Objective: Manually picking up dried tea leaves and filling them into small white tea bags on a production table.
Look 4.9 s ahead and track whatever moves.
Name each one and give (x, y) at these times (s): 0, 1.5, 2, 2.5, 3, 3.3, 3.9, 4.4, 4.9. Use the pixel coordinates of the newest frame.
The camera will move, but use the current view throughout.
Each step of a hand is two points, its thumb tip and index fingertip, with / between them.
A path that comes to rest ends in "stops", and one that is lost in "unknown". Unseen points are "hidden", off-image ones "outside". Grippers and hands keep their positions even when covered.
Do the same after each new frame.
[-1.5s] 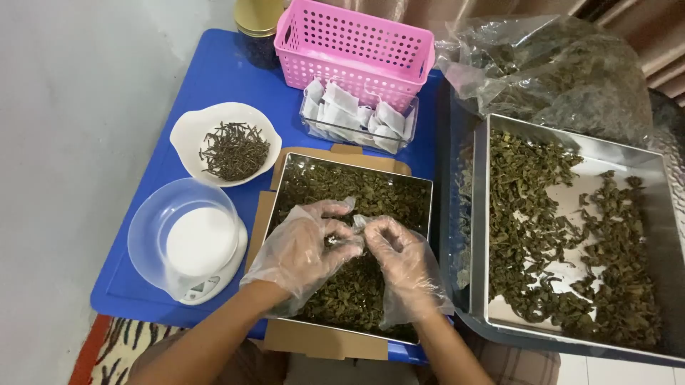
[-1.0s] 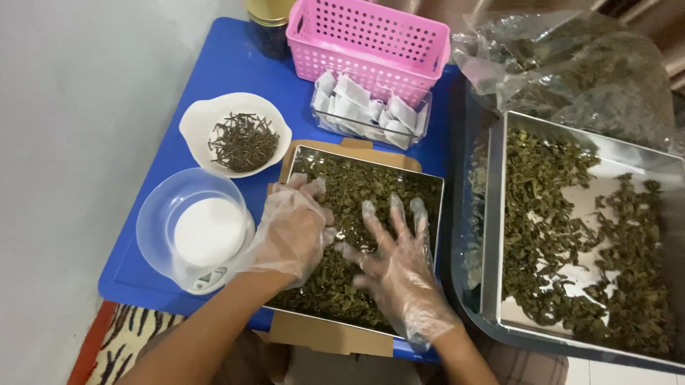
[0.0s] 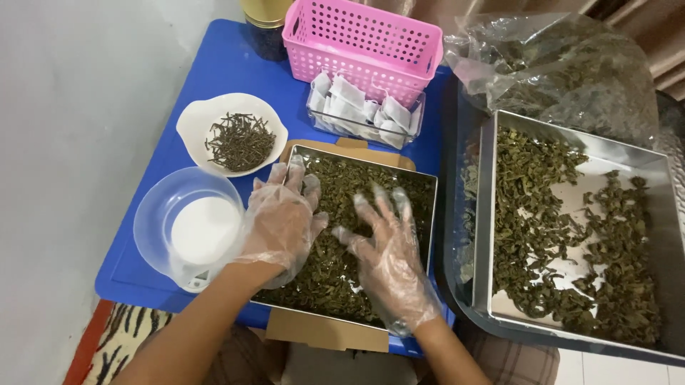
small dried tea stem: hidden (366, 228) (360, 223) (240, 137) hidden hidden hidden hidden hidden
left hand: (324, 217)/(317, 184) (360, 234)/(350, 229) (351, 231)/(341, 232) (237, 132)/(223, 128) (274, 145)/(257, 130) (315, 178)/(302, 150) (308, 177)/(293, 151) (322, 202)/(311, 190) (303, 181)/(284, 152)
right hand: (363, 233)/(330, 227) (360, 234)/(360, 239) (376, 231)/(366, 232) (372, 237)/(372, 217) (369, 231)/(371, 218) (356, 220)/(357, 217) (367, 216)/(369, 214) (360, 212)/(365, 212) (351, 233)/(345, 212)

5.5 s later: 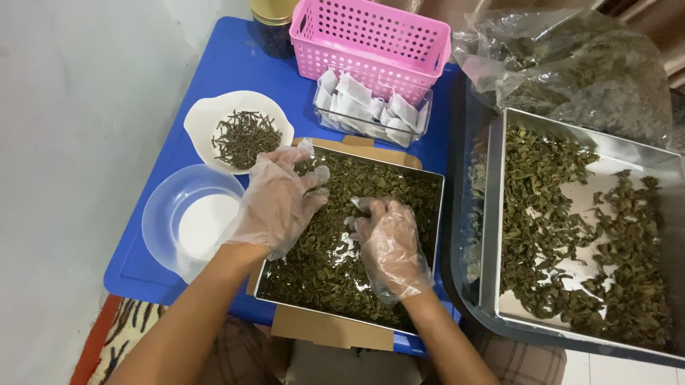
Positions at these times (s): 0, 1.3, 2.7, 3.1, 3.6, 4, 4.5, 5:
small dried tea stem: hidden hidden (350, 219) (311, 194) (237, 142) hidden hidden hidden
left hand: (317, 185)/(298, 151) (311, 179)/(291, 149) (321, 195)/(308, 159) (296, 183)/(286, 145) (237, 146)/(238, 130) (307, 165)/(308, 160) (294, 155)/(316, 165) (291, 154)/(312, 160)
right hand: (352, 220)/(357, 208) (365, 212)/(367, 208) (354, 227)/(359, 228) (384, 215)/(384, 214) (382, 216)/(382, 212) (349, 229)/(363, 217) (383, 207)/(381, 194) (370, 215)/(380, 219)

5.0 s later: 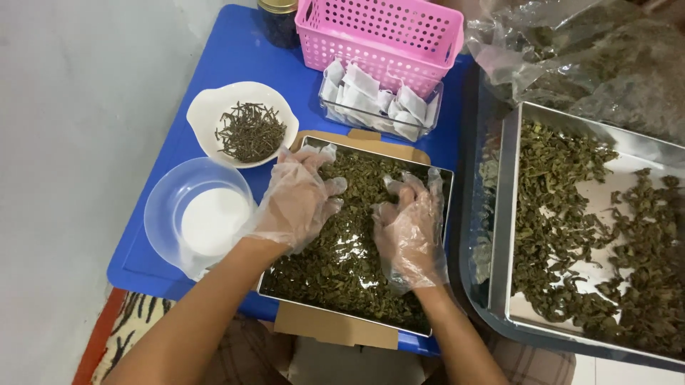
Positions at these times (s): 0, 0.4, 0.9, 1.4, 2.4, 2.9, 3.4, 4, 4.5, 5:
small dried tea stem: hidden hidden (373, 214) (373, 214) (369, 210) (373, 215) (278, 146) hidden hidden hidden
left hand: (296, 147)/(318, 154) (287, 146)/(321, 156) (324, 168)/(341, 182) (364, 221)/(355, 216) (357, 209)/(352, 206) (372, 217)/(357, 217) (287, 150)/(276, 156) (283, 144)/(278, 140) (293, 152)/(289, 139) (291, 144)/(302, 143)
right hand: (376, 212)/(386, 215) (374, 205)/(380, 186) (373, 213)/(381, 216) (368, 219)/(370, 225) (379, 213)/(389, 192) (376, 219)/(390, 196) (387, 213)/(387, 202) (378, 241)/(381, 224) (375, 222)/(372, 232) (346, 238)/(345, 237)

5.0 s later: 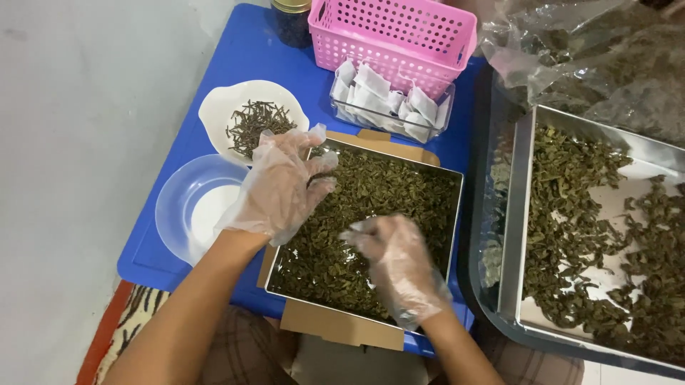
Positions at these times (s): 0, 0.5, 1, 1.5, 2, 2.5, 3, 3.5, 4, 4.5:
dried tea leaf with stem: hidden hidden hidden (374, 225) (375, 223) (369, 230) (371, 220) (361, 197) hidden hidden
left hand: (302, 140)/(313, 139) (310, 150)/(314, 137) (317, 166)/(318, 140) (368, 222)/(351, 227) (370, 223)/(365, 218) (372, 221)/(360, 220) (367, 205)/(357, 211) (354, 195)/(338, 203) (333, 185)/(333, 161) (326, 173)/(327, 169)
right hand: (355, 236)/(354, 235) (378, 217)/(377, 221) (368, 219)/(364, 232) (370, 234)/(374, 236) (371, 236)/(370, 240) (366, 230)/(369, 232) (369, 236)/(373, 229) (380, 229)/(377, 225) (361, 248)/(361, 239) (373, 233)/(365, 235)

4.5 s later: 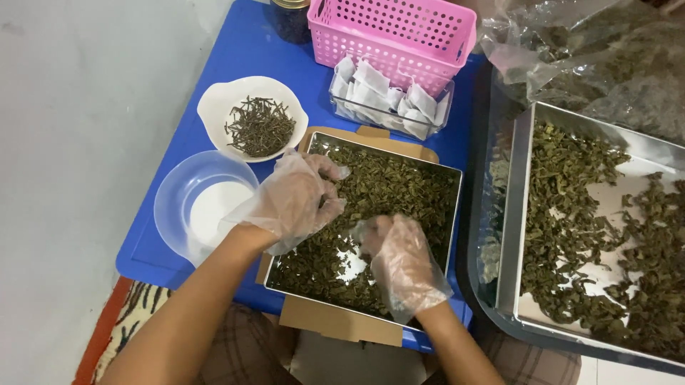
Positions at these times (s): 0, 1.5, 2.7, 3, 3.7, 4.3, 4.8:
dried tea leaf with stem: hidden hidden hidden (362, 226) (369, 223) (375, 223) (365, 212)
left hand: (326, 171)/(327, 167) (327, 173)/(327, 166) (341, 208)/(332, 203) (347, 213)/(340, 209) (367, 225)/(354, 225) (367, 215)/(360, 216) (356, 219)/(361, 212)
right hand: (372, 231)/(365, 233) (380, 221)/(373, 216) (367, 244)/(367, 220) (362, 233)/(364, 232) (368, 228)/(371, 239) (378, 227)/(379, 234) (385, 222)/(377, 216)

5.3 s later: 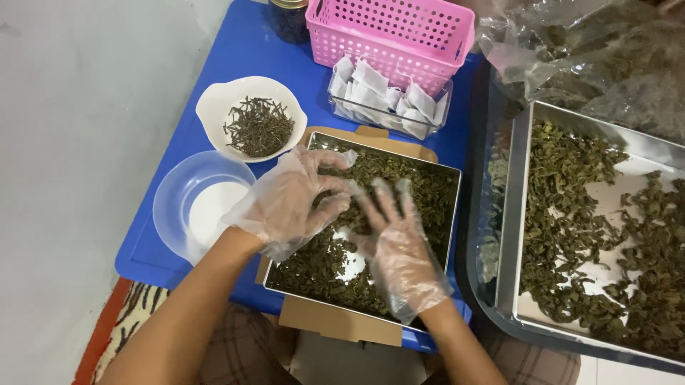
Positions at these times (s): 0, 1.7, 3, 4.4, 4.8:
left hand: (349, 202)/(349, 192) (336, 208)/(344, 174) (299, 149)/(339, 161) stops
right hand: (368, 248)/(338, 223) (368, 255)/(372, 193) (367, 254)/(352, 226) (354, 273)/(348, 196) (359, 259)/(347, 201)

